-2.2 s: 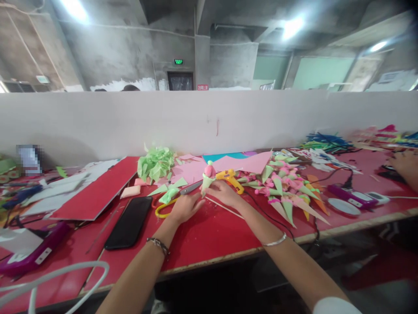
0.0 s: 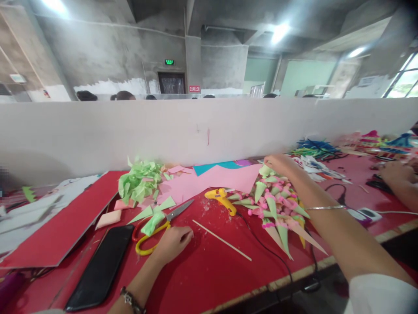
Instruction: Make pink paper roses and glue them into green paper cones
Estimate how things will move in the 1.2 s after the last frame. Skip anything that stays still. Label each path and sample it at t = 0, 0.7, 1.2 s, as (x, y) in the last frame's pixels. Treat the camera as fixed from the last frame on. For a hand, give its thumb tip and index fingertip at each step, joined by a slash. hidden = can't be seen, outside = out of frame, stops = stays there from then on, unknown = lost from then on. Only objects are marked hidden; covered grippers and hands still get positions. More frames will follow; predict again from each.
left hand: (190, 233)/(188, 243) (188, 232)/(187, 241) (186, 247)/(186, 249)
right hand: (267, 163)/(265, 166) (270, 160)/(272, 155) (255, 187)/(251, 188)

